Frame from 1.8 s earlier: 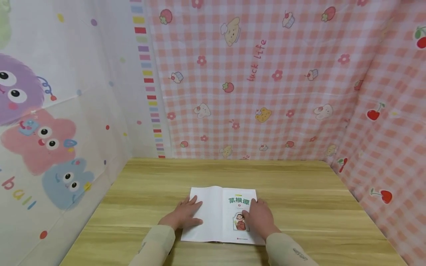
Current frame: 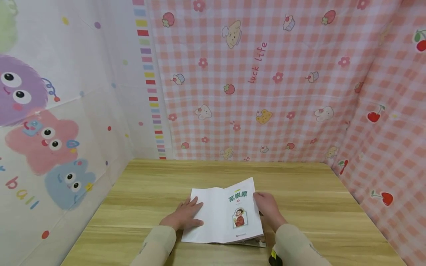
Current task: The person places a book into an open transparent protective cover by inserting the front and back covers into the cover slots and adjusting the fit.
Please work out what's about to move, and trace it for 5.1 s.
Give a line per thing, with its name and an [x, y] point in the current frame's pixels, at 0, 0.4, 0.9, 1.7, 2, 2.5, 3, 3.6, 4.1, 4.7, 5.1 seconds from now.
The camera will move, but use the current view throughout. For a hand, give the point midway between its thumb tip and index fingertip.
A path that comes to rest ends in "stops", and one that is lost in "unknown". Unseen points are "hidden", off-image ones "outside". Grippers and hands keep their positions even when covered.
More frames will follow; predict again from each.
right hand: [251, 191] [252, 190] [255, 197] [251, 189] [241, 182] [236, 177] [235, 177] [238, 188] [233, 189] [228, 187] [233, 189]

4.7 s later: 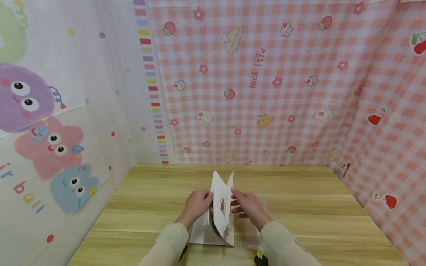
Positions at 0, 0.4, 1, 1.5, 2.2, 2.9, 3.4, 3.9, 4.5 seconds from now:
transparent plastic book cover: [248, 228] [248, 228] [248, 228] [248, 228] [248, 228] [248, 228] [248, 228] [248, 228] [259, 216]
left hand: [211, 195] [208, 194] [200, 192] [218, 195] [229, 202] [230, 205] [232, 206] stops
right hand: [230, 190] [234, 193] [235, 193] [236, 194] [238, 198] [238, 200] [240, 201] [246, 200] [247, 205]

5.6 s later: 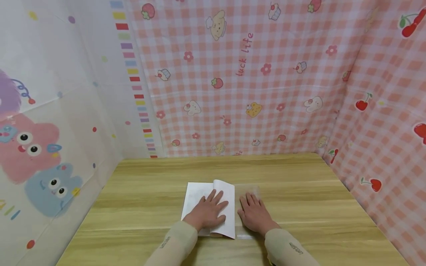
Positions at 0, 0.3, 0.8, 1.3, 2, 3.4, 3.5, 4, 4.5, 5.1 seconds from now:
transparent plastic book cover: [246, 211] [247, 210] [247, 206] [248, 204] [249, 204] [250, 202] stops
right hand: [238, 201] [237, 201] [230, 202] stops

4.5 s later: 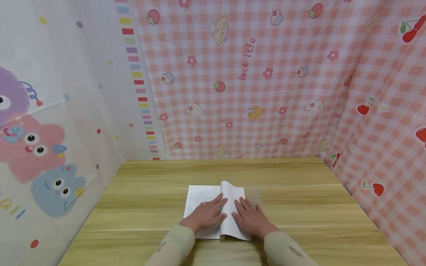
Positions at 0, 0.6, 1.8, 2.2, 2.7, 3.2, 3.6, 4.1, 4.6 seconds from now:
left hand: [225, 203] [226, 203] [225, 204] [226, 205] [228, 207] [226, 208] [227, 209] [226, 208] [228, 211]

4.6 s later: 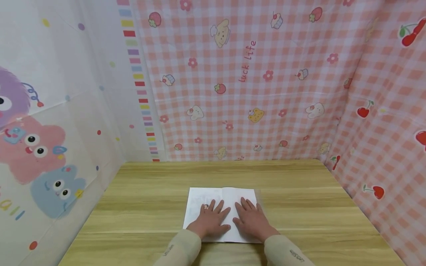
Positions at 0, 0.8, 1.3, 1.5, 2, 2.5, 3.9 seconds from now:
transparent plastic book cover: [258, 205] [259, 205] [259, 205] [259, 204] [258, 208] [257, 214] [255, 208]
right hand: [233, 207] [232, 209] [233, 208] [235, 205] [252, 197] [259, 197] [255, 188]

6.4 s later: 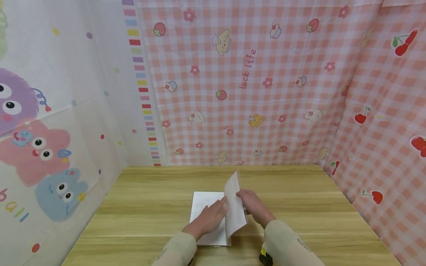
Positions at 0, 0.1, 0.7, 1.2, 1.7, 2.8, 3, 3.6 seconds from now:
paperback book: [221, 215] [221, 215] [215, 217] [214, 217] [213, 216] [210, 215] stops
transparent plastic book cover: [240, 205] [239, 205] [229, 208] [222, 211] [218, 213] [210, 215] stops
left hand: [225, 198] [224, 196] [223, 192] [221, 189] [214, 189] [196, 188] [195, 190] [192, 197]
right hand: [233, 191] [232, 191] [226, 188] [223, 196] [220, 206] [220, 214] [220, 218] [218, 221]

